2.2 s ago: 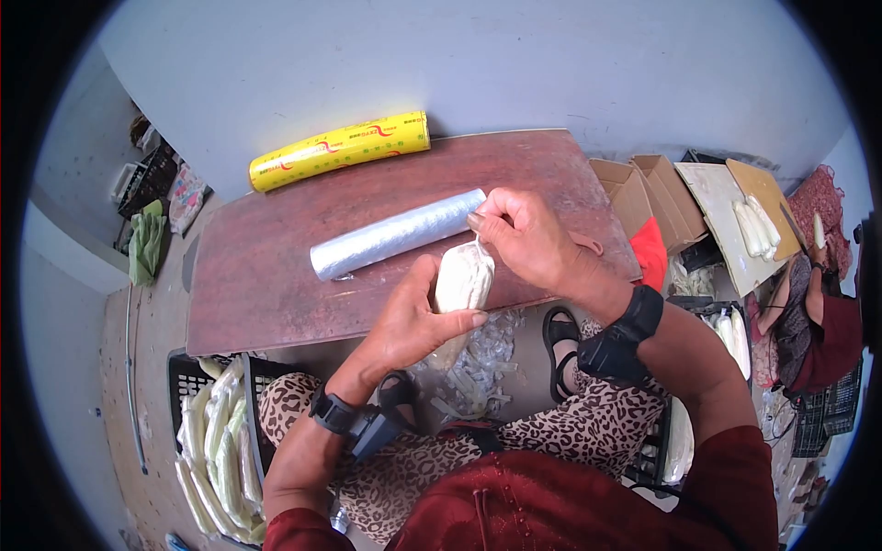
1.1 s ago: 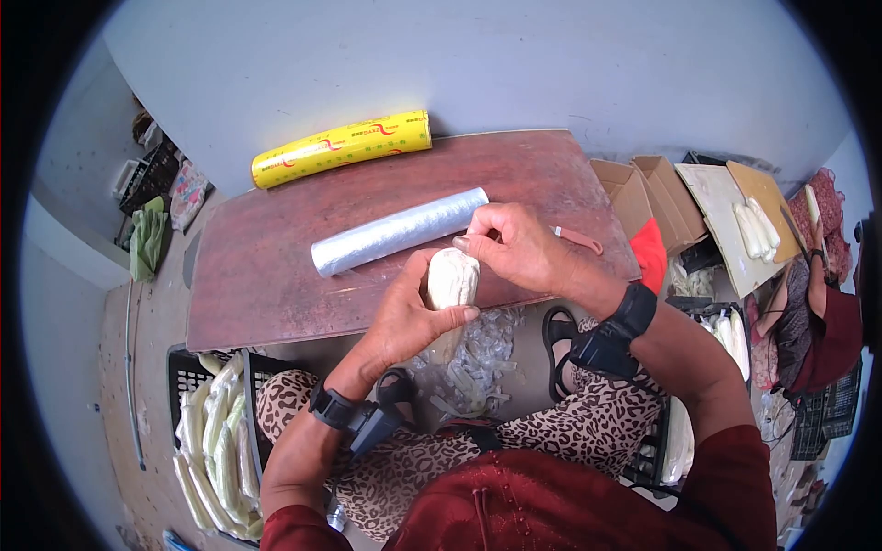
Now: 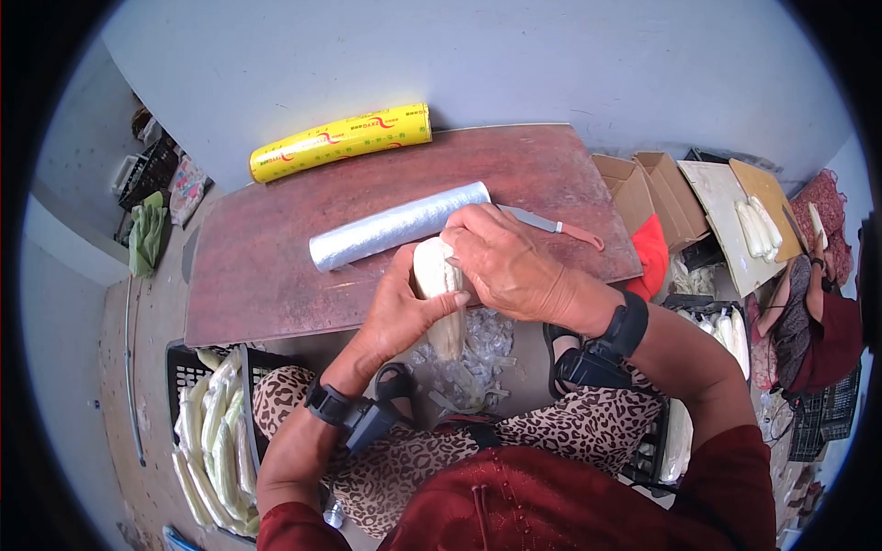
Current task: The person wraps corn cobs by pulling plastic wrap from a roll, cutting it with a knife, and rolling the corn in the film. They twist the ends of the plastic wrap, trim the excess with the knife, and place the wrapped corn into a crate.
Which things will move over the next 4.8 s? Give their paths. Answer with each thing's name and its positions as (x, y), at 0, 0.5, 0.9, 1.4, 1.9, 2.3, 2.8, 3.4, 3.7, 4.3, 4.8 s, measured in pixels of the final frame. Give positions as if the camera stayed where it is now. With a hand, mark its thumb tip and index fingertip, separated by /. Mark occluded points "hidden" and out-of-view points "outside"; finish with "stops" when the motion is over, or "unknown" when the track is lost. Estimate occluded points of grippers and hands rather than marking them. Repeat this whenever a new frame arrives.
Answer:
plastic-wrapped white corn cob: (441, 287) (437, 284) (433, 283) (431, 283) (431, 282) (432, 281) (431, 279) (422, 272) (416, 268) (414, 263) (409, 263)
right hand: (465, 265)/(459, 246) (468, 275)/(441, 236) (465, 280)/(434, 231) (465, 279)/(434, 231) (466, 274)/(435, 231) (466, 271)/(437, 227) (465, 267)/(432, 220) (458, 251)/(440, 214) (446, 261)/(440, 236) (439, 268)/(432, 249) (440, 289)/(427, 248)

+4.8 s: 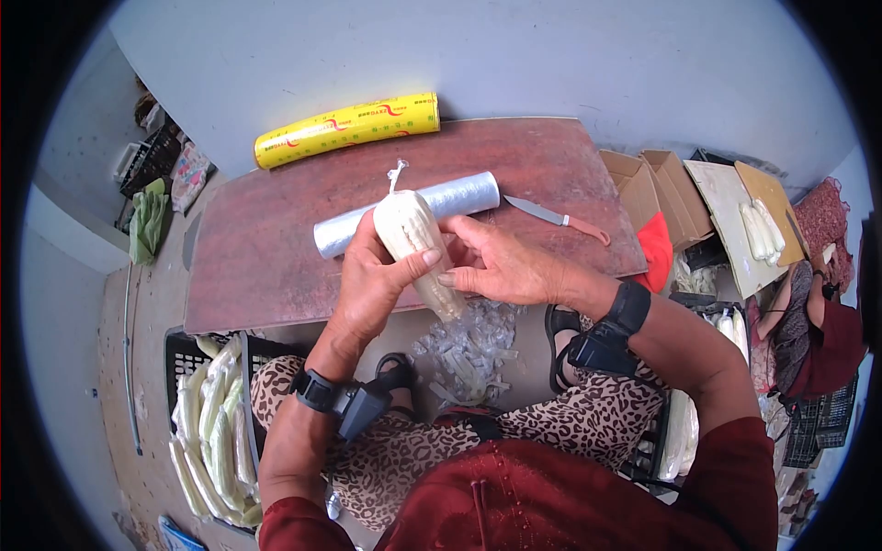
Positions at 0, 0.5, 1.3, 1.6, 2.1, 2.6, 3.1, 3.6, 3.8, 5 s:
plastic-wrapped white corn cob: (418, 249) (416, 250) (407, 244) (411, 245) (411, 248) (413, 250) (411, 247) (413, 247) (415, 242) (442, 340)
left hand: (437, 253)/(410, 203) (437, 252)/(408, 206) (424, 244)/(394, 202) (432, 253)/(401, 200) (433, 255)/(402, 202) (418, 239)/(405, 205) (409, 236)/(402, 204) (366, 219)/(398, 201) (316, 212)/(385, 201) (451, 308)/(476, 309)
right hand: (448, 277)/(435, 235) (445, 288)/(443, 255) (436, 293)/(433, 249) (436, 300)/(430, 252) (435, 302)/(421, 250) (437, 303)/(424, 253) (437, 300)/(428, 245) (443, 295)/(428, 244) (457, 278)/(438, 224) (481, 274)/(482, 267)

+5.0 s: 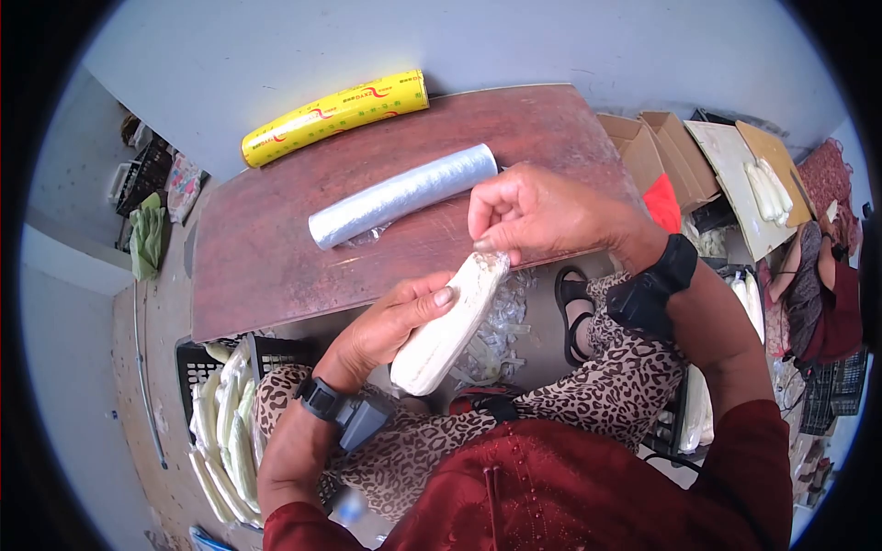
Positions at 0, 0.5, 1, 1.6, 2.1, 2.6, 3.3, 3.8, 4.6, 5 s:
plastic-wrapped white corn cob: (446, 325) (442, 313) (449, 315) (442, 335) (444, 324) (449, 319) (453, 325) (450, 313) (436, 314) (427, 310)
left hand: (452, 291)/(480, 288) (442, 276)/(470, 282) (463, 289)/(483, 277) (458, 307)/(480, 284) (458, 295)/(478, 280) (464, 298)/(488, 276) (469, 302)/(492, 280) (461, 277)/(484, 256) (433, 271)/(474, 264) (419, 263)/(466, 259)
right hand: (481, 252)/(482, 244) (512, 175)/(504, 169) (496, 226)/(489, 220) (531, 116)/(526, 124) (500, 220)/(482, 198) (482, 210)/(485, 214) (500, 244)/(505, 235) (491, 203)/(498, 205) (488, 167)/(491, 181) (501, 145)/(480, 155)

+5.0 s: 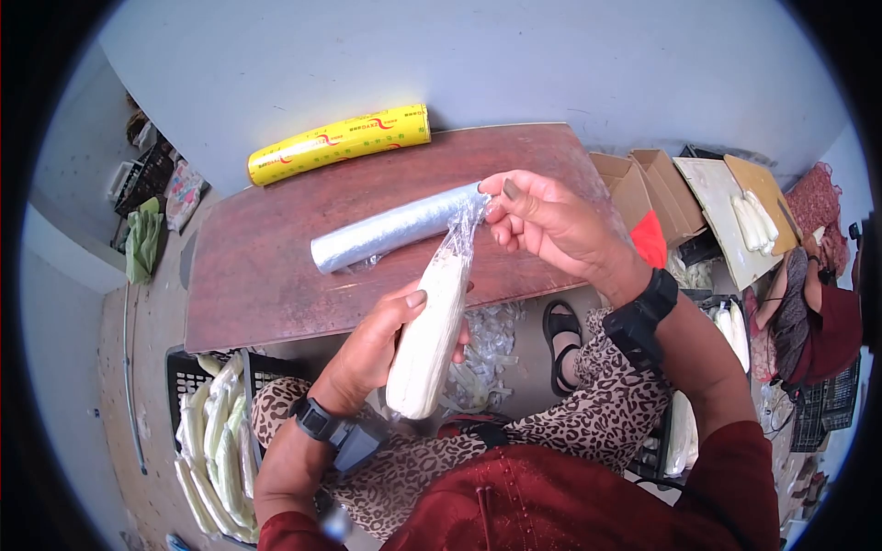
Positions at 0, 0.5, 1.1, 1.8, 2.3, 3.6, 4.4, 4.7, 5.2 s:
plastic-wrapped white corn cob: (429, 335) (441, 327) (466, 306) (466, 299) (489, 311) (472, 286) (480, 275) (475, 304) (465, 313)
left hand: (424, 291)/(465, 289) (441, 291)/(473, 286) (465, 292)/(474, 264) (460, 279)/(465, 271) (483, 311)/(490, 270) (477, 279)/(466, 247) (445, 258)/(457, 243) (451, 263)/(468, 253) (474, 294)/(467, 264)
right hand: (504, 187)/(483, 194) (481, 205)/(471, 222) (484, 183)/(479, 203) (484, 182)/(484, 208) (465, 207)/(467, 223) (470, 176)/(471, 195) (471, 164)/(471, 187) (459, 184)/(460, 202) (453, 202)/(453, 217)

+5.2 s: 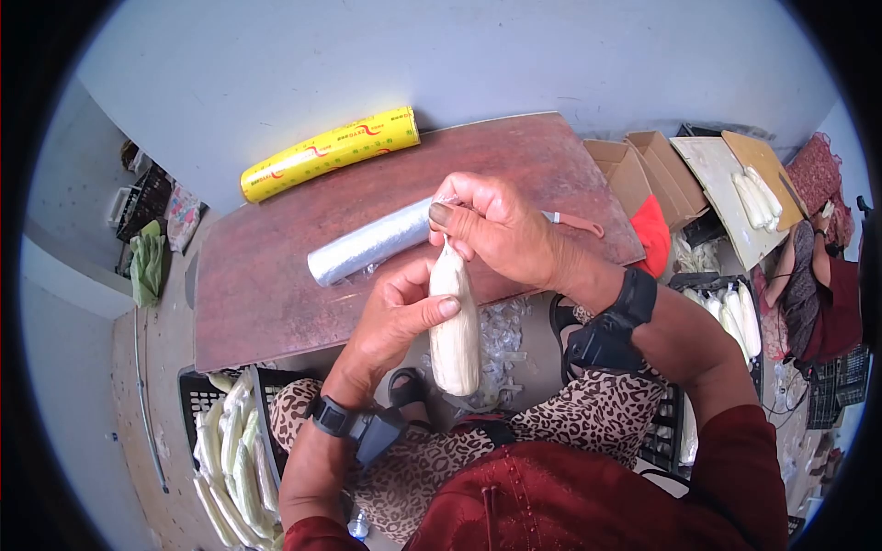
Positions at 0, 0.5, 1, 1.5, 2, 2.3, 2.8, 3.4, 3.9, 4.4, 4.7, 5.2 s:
plastic-wrapped white corn cob: (453, 322) (445, 292) (473, 306) (448, 324) (453, 287) (479, 275) (441, 324) (483, 259) (467, 274) (449, 277) (449, 276) (475, 265)
left hand: (460, 304)/(454, 272) (416, 264)/(424, 257) (451, 289)/(458, 257) (466, 305)/(449, 271) (438, 277)/(439, 241) (421, 253)/(438, 248) (376, 212)/(438, 223) (443, 224)/(473, 199) (443, 228)/(459, 218) (471, 233)/(465, 225) (459, 242)/(458, 236) (463, 257)/(459, 242)
right hand: (431, 212)/(435, 226) (430, 201)/(430, 216) (424, 221)/(429, 234) (425, 222)/(432, 234) (429, 204)/(428, 217) (425, 212)/(423, 226) (397, 253)/(399, 270) (454, 137)/(450, 158) unknown

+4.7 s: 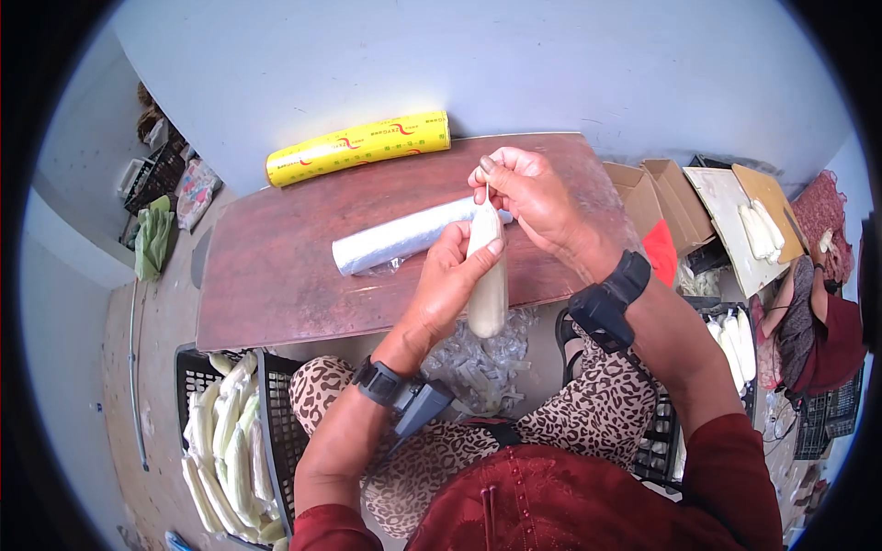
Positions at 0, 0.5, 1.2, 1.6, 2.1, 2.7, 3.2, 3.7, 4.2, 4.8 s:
plastic-wrapped white corn cob: (485, 271) (510, 264) (495, 280) (514, 271) (510, 269) (482, 291) (450, 308) (427, 334) (419, 329) (440, 327)
left hand: (499, 241)/(495, 236) (499, 256)/(494, 242) (523, 266)/(498, 215) (535, 275)/(506, 217) (473, 225)/(488, 239) (479, 233)/(497, 237) (465, 236)/(479, 254) (451, 269)/(468, 271) (451, 278)/(465, 281) (449, 268)/(465, 273)
right hand: (484, 160)/(477, 181) (474, 179)/(470, 200) (466, 195)/(462, 214) (471, 177)/(468, 196) (474, 173)/(468, 194) (473, 184)/(474, 205) (463, 184)/(463, 204) (435, 226)/(438, 242) (432, 234)/(436, 251) (443, 225)/(447, 236)

